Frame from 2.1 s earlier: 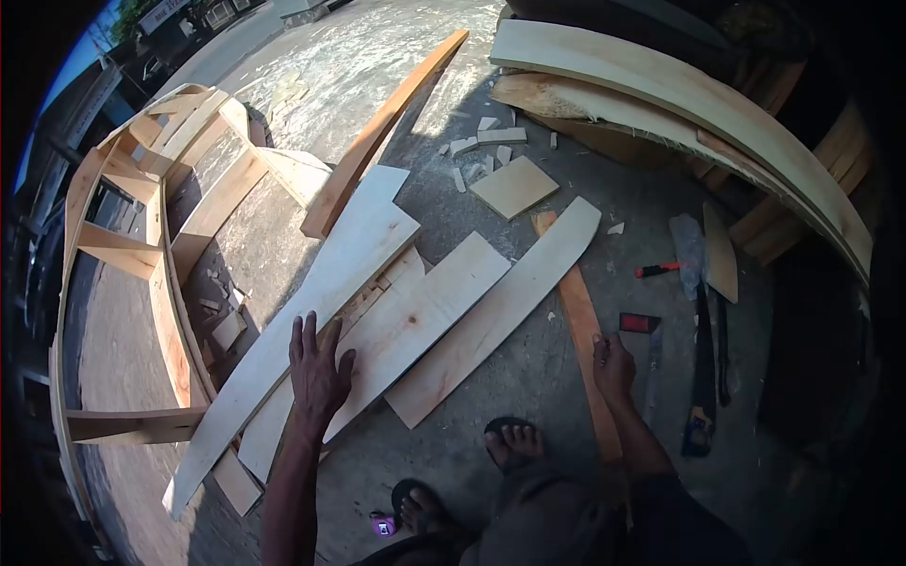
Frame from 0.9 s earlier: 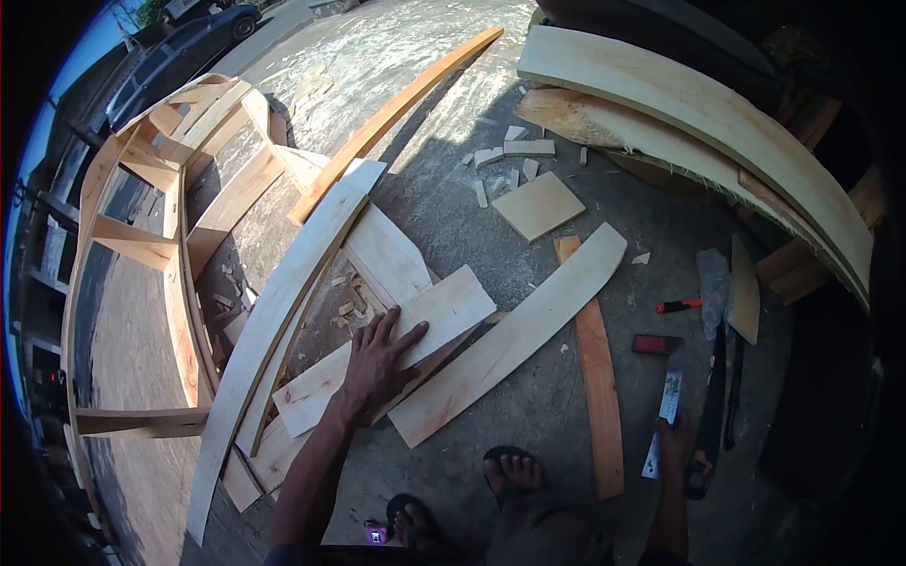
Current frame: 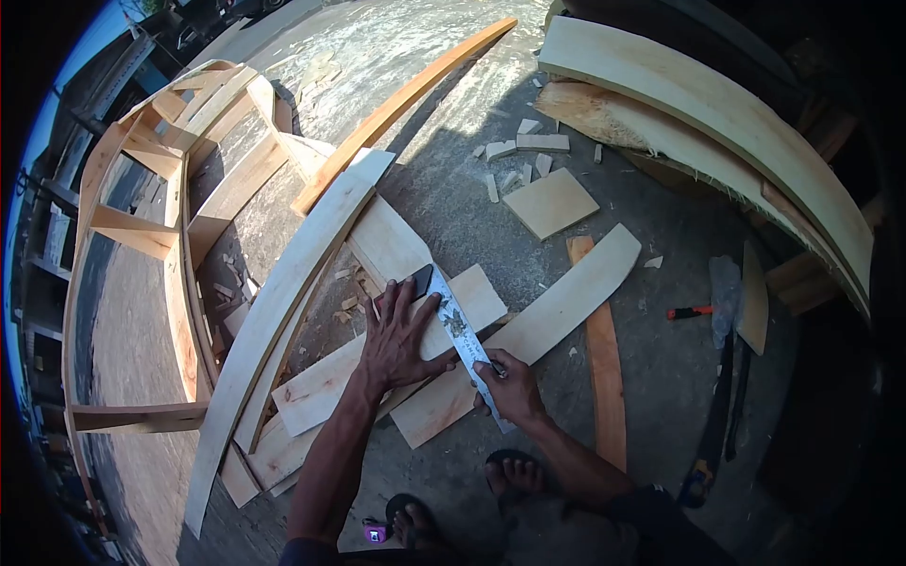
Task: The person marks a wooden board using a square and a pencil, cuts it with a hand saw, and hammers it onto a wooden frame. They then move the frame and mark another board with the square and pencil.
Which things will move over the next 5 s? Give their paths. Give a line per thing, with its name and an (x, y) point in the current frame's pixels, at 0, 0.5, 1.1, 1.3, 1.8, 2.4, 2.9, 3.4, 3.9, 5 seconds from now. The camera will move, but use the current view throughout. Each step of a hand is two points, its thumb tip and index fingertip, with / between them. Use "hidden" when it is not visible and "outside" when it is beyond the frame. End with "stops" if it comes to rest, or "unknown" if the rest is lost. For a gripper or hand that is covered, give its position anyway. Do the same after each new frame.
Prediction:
short rectangular pale board: (392, 350) (391, 348) (379, 357) (386, 352) (392, 358) (384, 301) (390, 317) stops
steel try square with red handle: (456, 323) (456, 326) (461, 328) (464, 327) (515, 291) (656, 381) stops
dark pencil: (498, 368) (504, 370) (470, 287) (505, 334) hidden hidden hidden hidden (655, 397) (655, 397)
hand saw with blue handle: (715, 424) (715, 424) (715, 424) (715, 424) (715, 424) (715, 424) (711, 427) (625, 352) (456, 252) (434, 179)
clear plastic bag: (725, 294) (725, 294) (725, 294) (725, 294) (725, 294) (725, 294) (725, 294) (670, 261) (616, 321) (616, 321)
left hand: (453, 361)/(434, 293) (448, 356)/(440, 294) (445, 357)/(443, 303) (446, 354)/(442, 302) (442, 352)/(419, 293) (443, 287)/(404, 243) (452, 312)/(416, 262) (442, 249)/(431, 242) (443, 240)/(434, 250) (434, 240)/(425, 240)
right hand: (479, 361)/(476, 358) (478, 364)/(475, 362) (452, 280)/(455, 278) (490, 337)/(495, 332) (545, 348)/(536, 361) (695, 471)/(710, 459) (611, 477)/(635, 457) (635, 485)/(646, 475) (554, 416)/(582, 419) (560, 380)/(580, 376)

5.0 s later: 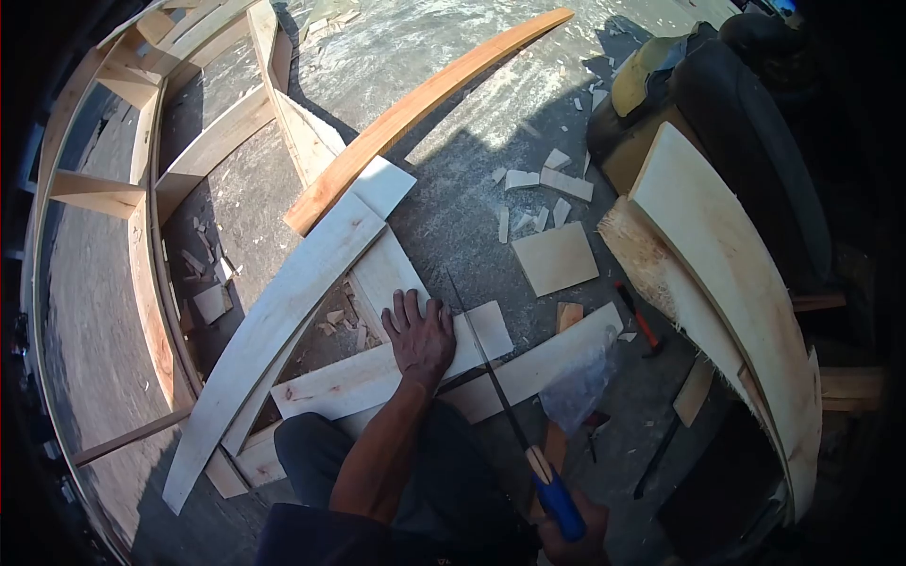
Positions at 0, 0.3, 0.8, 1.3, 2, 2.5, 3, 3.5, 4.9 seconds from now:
short rectangular pale board: (394, 365) (393, 366) (392, 367) (394, 364) (386, 346) (385, 342) (385, 339) stops
hand saw with blue handle: (514, 422) (518, 432) (515, 423) (485, 359) (517, 398) (510, 379) (471, 314) (459, 289) (525, 405)
left hand: (445, 306)/(434, 297) (443, 308)/(424, 298) (440, 301)/(421, 295) (438, 303)/(420, 299) (416, 289)/(402, 288) (412, 279)/(400, 273) (413, 282)/(404, 277) (410, 282)/(401, 274) (402, 278)/(387, 262)
right hand: (541, 508)/(554, 506) (546, 521)/(561, 520) (549, 508)/(556, 495) (521, 447)/(529, 443) (560, 508)/(565, 498) (560, 480)/(568, 469) (512, 404)/(523, 401) (504, 391)/(513, 387) (575, 506)/(572, 491)

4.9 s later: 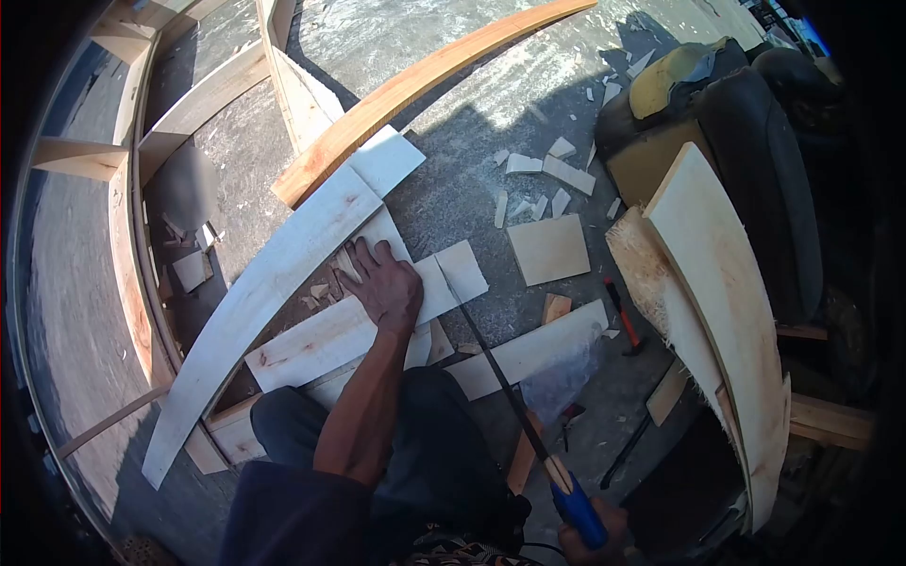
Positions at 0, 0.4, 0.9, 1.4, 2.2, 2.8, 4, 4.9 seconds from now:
short rectangular pale board: (368, 318) (365, 320) (365, 320) (364, 317) (349, 327) (338, 335) (381, 429) (545, 449)
hand saw with blue handle: (521, 413) (520, 411) (503, 382) (467, 321) (585, 337) (601, 339) stops
long tapered pale plank: (388, 160) (388, 160) (388, 160) (388, 160) (388, 160) (388, 160) (388, 160) (277, 241)
left hand: (395, 260)/(380, 242) (395, 261)/(381, 242) (394, 262)/(380, 244) (393, 254)/(381, 241) (395, 257)/(386, 244) (403, 324)/(381, 275) (412, 469)/(405, 459) (250, 338)/(231, 304)
right hand: (557, 508)/(555, 493) (552, 515)/(555, 508) (539, 469)/(543, 452) (505, 408)/(513, 402) (590, 433)/(602, 424) (450, 396)/(429, 369) (405, 440)/(405, 402) (569, 485)/(581, 449)

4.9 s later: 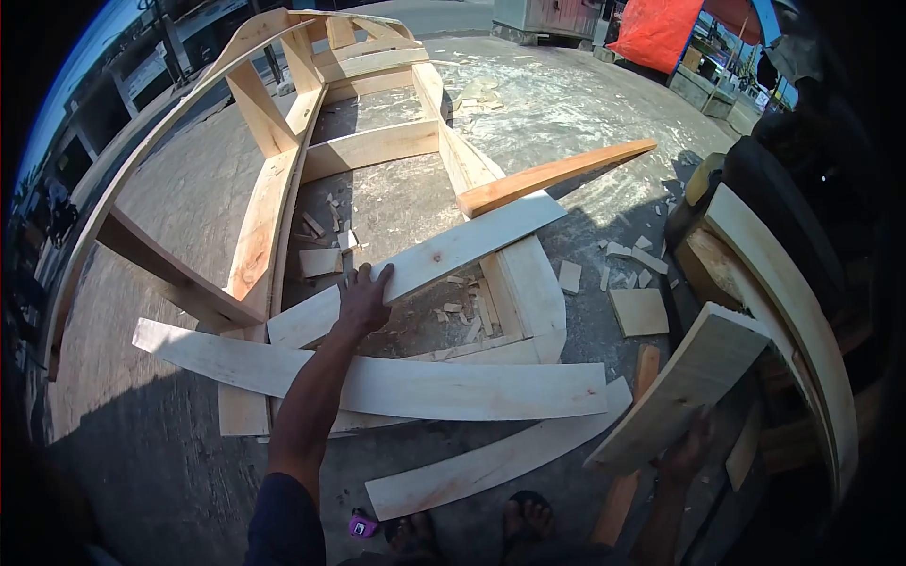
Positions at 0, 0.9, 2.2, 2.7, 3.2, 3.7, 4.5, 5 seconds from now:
short rectangular pale board: (682, 389) (575, 442) hidden hidden hidden hidden hidden hidden
long tapered pale plank: (418, 266) (328, 238) (488, 382) (455, 413) (438, 444) (441, 444) (422, 447) (422, 447)
clear plastic bag: (673, 429) (673, 429) (673, 429) (673, 429) (673, 429) (673, 429) (720, 467) (720, 497)
left hand: (389, 304)/(389, 264) (283, 261)/(343, 209) (457, 394)/(481, 369) (462, 434)/(476, 406) (448, 469)/(464, 437) (416, 503)/(478, 501) (464, 526)/(467, 524) outside
right hand: (714, 409)/(711, 386) (601, 431)/(592, 424) (629, 411)/(608, 424) (655, 426)/(623, 444) (645, 424)/(615, 442) (680, 437)/(687, 434) (758, 468)/(760, 467) (721, 527)/(726, 501)

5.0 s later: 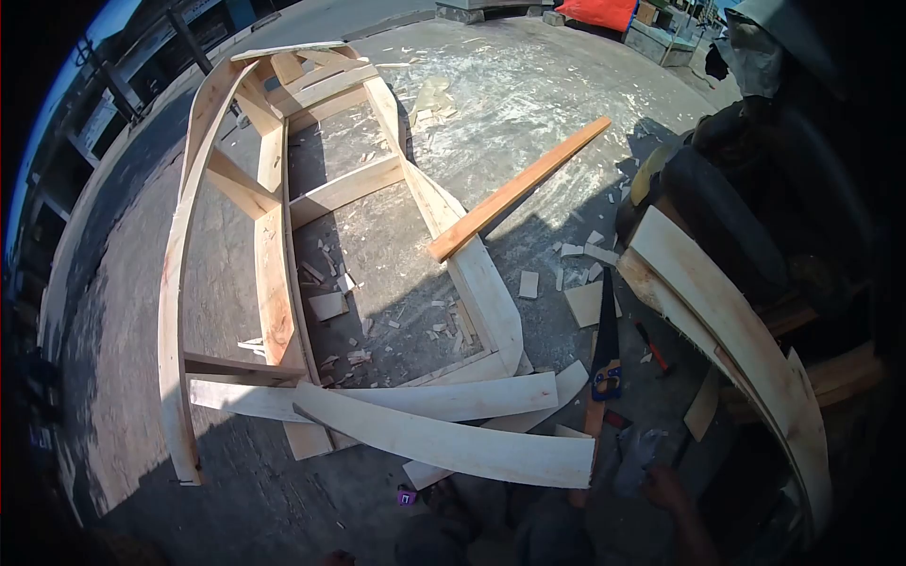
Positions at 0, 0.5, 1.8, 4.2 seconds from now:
clear plastic bag: (638, 461) (661, 503) hidden hidden
left hand: (352, 556)/(352, 556) outside (202, 252)/(212, 267) (465, 51)/(467, 58)
right hand: (640, 483)/(646, 464) (600, 549)/(600, 535) (489, 136)/(490, 148) (515, 87)/(518, 91)

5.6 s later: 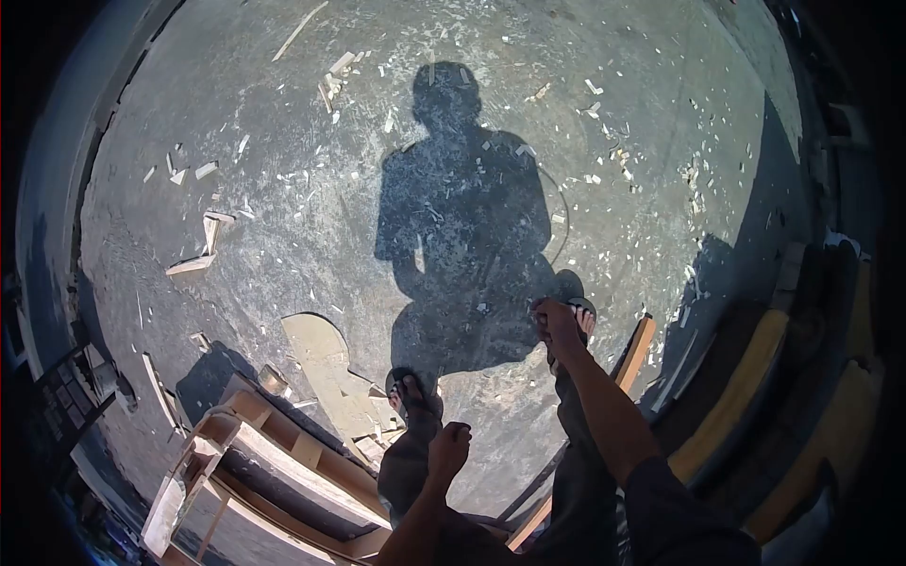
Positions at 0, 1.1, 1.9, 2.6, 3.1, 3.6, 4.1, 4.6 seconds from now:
left hand: (463, 424)/(465, 424) (487, 314)/(478, 311) (539, 466)/(527, 449) outside outside outside outside outside
right hand: (539, 303)/(535, 305) (601, 232)/(601, 231) (558, 382)/(570, 371) outside/(368, 564) outside outside outside outside

